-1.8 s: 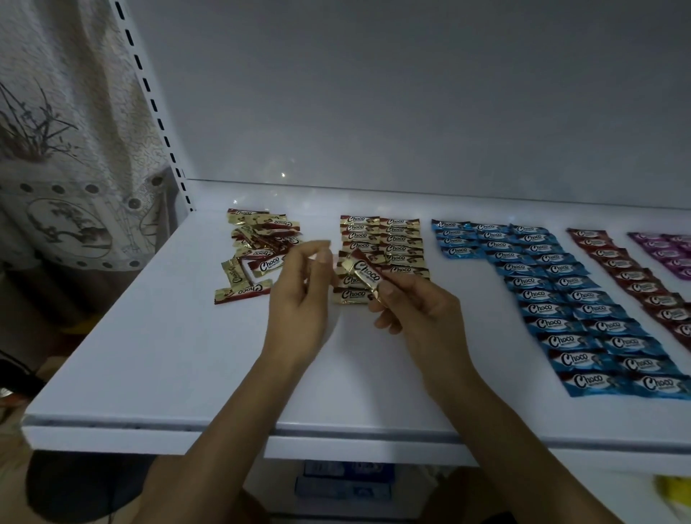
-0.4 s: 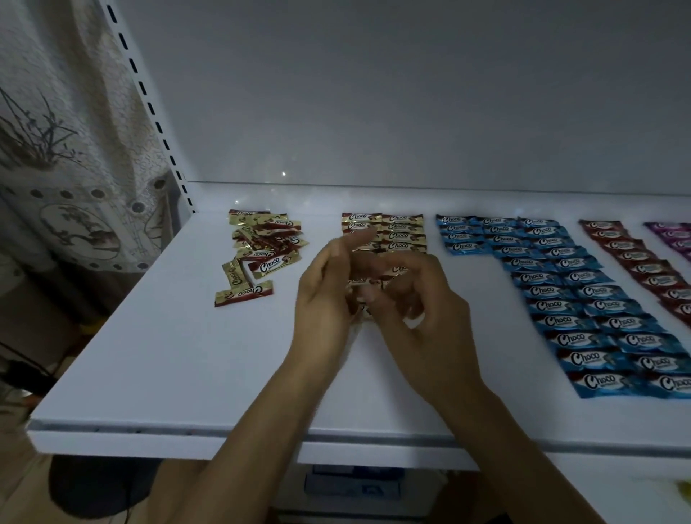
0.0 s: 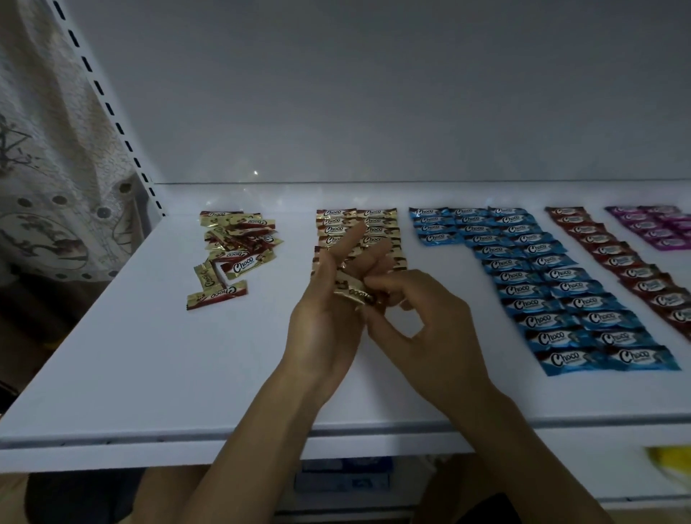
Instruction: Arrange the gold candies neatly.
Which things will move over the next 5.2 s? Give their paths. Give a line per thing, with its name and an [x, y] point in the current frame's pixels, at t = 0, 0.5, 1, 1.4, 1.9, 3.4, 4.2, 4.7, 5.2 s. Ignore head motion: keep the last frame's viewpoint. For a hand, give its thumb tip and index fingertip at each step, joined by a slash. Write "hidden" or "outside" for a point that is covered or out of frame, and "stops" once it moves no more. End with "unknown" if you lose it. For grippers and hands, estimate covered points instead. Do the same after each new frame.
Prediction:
gold Choco candy: [354, 290] [382, 282] [383, 280] [378, 306] [380, 301] [361, 295] stops
bunch of gold Choco candies: [238, 248] [238, 248] [238, 248] [238, 248] [238, 248] [234, 265] [228, 240] [219, 225] [209, 208]
left hand: [327, 246]/[367, 226] [363, 280]/[376, 295] [370, 309]/[363, 301] [344, 319]/[343, 300] [344, 319]/[336, 287] [254, 288]/[221, 218] [214, 210]/[209, 200] unknown
right hand: [363, 305]/[359, 280] [413, 276]/[406, 261] [394, 278]/[391, 263] [373, 295]/[373, 293] [369, 293]/[389, 288] [226, 235]/[233, 243] [257, 193]/[245, 209] unknown

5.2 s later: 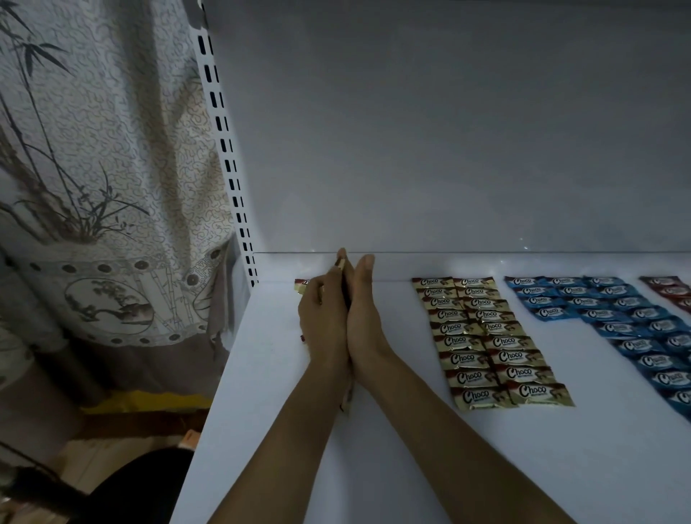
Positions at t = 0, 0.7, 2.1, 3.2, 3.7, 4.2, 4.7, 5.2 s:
bunch of gold Choco candies: [344, 290] [329, 315] [417, 359] [439, 396] [440, 396] [454, 390] [477, 367] [479, 391]
gold Choco candy: hidden [355, 376] [526, 412] [509, 452] [484, 423] [483, 419] [494, 423] [506, 428]
gold Choco candy: hidden hidden hidden hidden hidden hidden [567, 428] [611, 481]
left hand: [346, 268]/[355, 270] [316, 272]/[334, 286] [429, 326]/[431, 342] [450, 361]/[450, 371] [449, 362]/[451, 370] [467, 363]/[467, 369] [496, 345]/[490, 345] [495, 373]/[494, 374]
right hand: [335, 281]/[332, 254] [340, 391]/[349, 365] [519, 418]/[516, 411] [502, 469]/[507, 448] [496, 432]/[490, 406] [499, 426]/[505, 410] [559, 399]/[548, 411] [552, 485]/[566, 459]

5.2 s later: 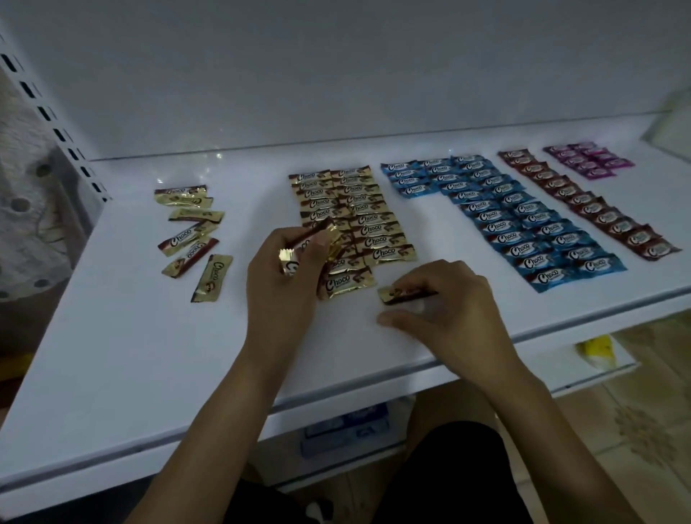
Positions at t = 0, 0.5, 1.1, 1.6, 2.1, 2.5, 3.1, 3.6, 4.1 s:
bunch of gold Choco candies: [310, 248] [328, 250] [328, 252] [318, 250] [317, 249] [322, 253] [288, 254] stops
gold Choco candy: [405, 293] [406, 293] [420, 301] [417, 280] [389, 255] [388, 258] [385, 266] stops
gold Choco candy: hidden hidden hidden hidden hidden hidden [367, 281] [344, 309] [363, 317]
left hand: [322, 229]/[324, 232] [336, 235]/[338, 237] [338, 236]/[337, 237] [324, 230]/[328, 233] [327, 231]/[328, 234] [330, 236]/[335, 236] [293, 237]/[294, 242] [296, 238]/[298, 243] [299, 240]/[297, 244]
right hand: [375, 313]/[393, 293] [407, 303]/[417, 303] [437, 308]/[403, 305] [407, 274]/[408, 280] [370, 260]/[377, 252] [343, 253]/[342, 259] [381, 276]/[380, 278] [362, 323]/[357, 319] [360, 340]/[357, 332]

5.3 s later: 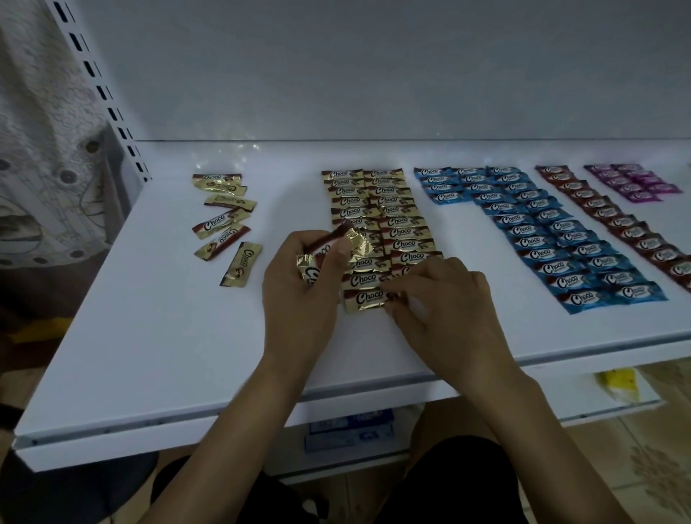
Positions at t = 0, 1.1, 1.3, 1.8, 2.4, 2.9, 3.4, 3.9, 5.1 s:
bunch of gold Choco candies: [329, 254] [353, 266] [351, 265] [353, 272] [339, 303] [300, 284] [348, 285] [366, 278] [378, 287]
gold Choco candy: hidden [436, 310] [433, 312] [413, 293] [419, 291] stops
gold Choco candy: hidden hidden hidden hidden [398, 298] [374, 328] [397, 322] stops
gold Choco candy: hidden hidden hidden hidden hidden hidden hidden [407, 299] [443, 265]
left hand: [342, 238]/[341, 237] [371, 251]/[368, 248] [369, 251]/[367, 248] [377, 255]/[373, 242] [385, 289]/[387, 297] [335, 259]/[341, 270] [343, 219]/[353, 227] [356, 220]/[361, 228] [423, 271]/[422, 273]
right hand: [390, 299]/[385, 285] [439, 304]/[442, 281] [421, 318]/[419, 303] [419, 284]/[413, 265] [425, 279]/[415, 283] [389, 309]/[392, 303] [386, 303]/[390, 285] [431, 281]/[423, 312] [488, 262]/[486, 255]

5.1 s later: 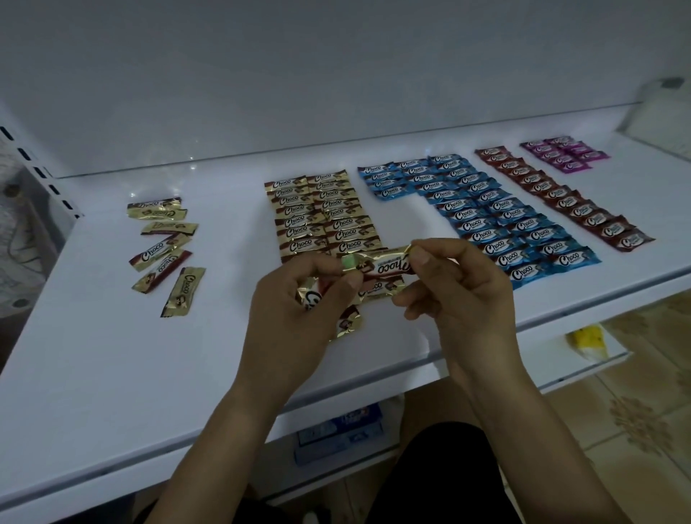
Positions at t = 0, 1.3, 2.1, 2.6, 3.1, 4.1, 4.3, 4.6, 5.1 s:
bunch of gold Choco candies: [311, 295] hidden [173, 222] [130, 189] [136, 197] [151, 211] [122, 207] [127, 210] [168, 209]
gold Choco candy: [345, 322] [331, 324] [307, 325] stops
gold Choco candy: [380, 263] [380, 296] [386, 307] stops
gold Choco candy: hidden hidden [189, 227] [190, 210] [187, 196] [169, 213] [187, 204] [216, 241] [218, 192]
left hand: [354, 273]/[352, 275] [350, 325]/[345, 305] [160, 174]/[172, 160] [166, 178]/[179, 203] [167, 193]/[170, 208] [170, 197]/[179, 225] [144, 189]/[162, 220] [144, 193]/[162, 219] [159, 213]/[176, 213]
right hand: [414, 254]/[411, 248] [352, 307]/[357, 294] [172, 234]/[181, 246] [179, 208]/[176, 224] [213, 197]/[204, 194] [178, 221]/[160, 211] [207, 207]/[209, 208] [250, 254]/[255, 255] [208, 202]/[223, 197]

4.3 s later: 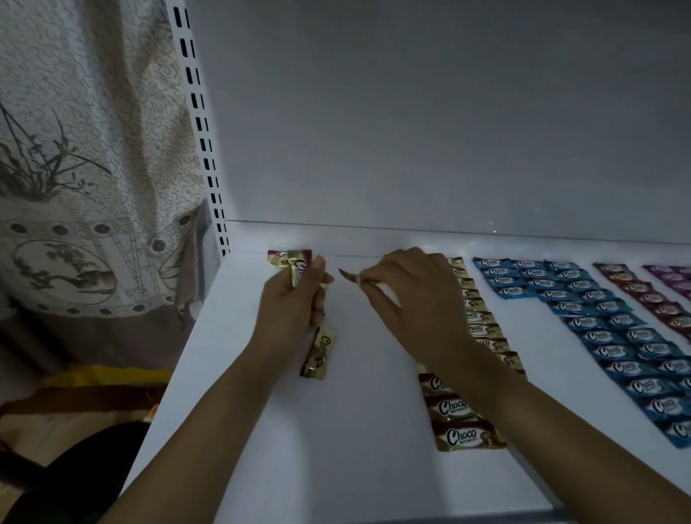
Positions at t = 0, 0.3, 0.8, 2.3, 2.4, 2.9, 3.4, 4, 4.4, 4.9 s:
bunch of gold Choco candies: [299, 268] [297, 269] [326, 273] hidden hidden hidden hidden hidden hidden hidden
gold Choco candy: [352, 277] [346, 306] [352, 259] [363, 258] stops
gold Choco candy: hidden hidden hidden [356, 290] [360, 276] [361, 267] stops
gold Choco candy: hidden hidden hidden [311, 281] [313, 281] [299, 273] [299, 269] [320, 266] [358, 277] [368, 320]
left hand: [320, 255]/[328, 287] [315, 257]/[320, 282] [321, 276]/[328, 277] [311, 288]/[318, 247] [319, 283]/[318, 248] [317, 272]/[291, 238] [316, 270]/[318, 251] [304, 246]/[332, 235] [366, 297]/[360, 304] [331, 298]/[331, 300]
right hand: [366, 282]/[366, 282] [370, 324]/[377, 327] [341, 266]/[350, 261] [363, 311]/[350, 296] [360, 297]/[350, 274] [357, 289]/[348, 269] [394, 255]/[379, 247] [329, 276]/[329, 278] [361, 239]/[360, 253] [357, 305]/[362, 293]

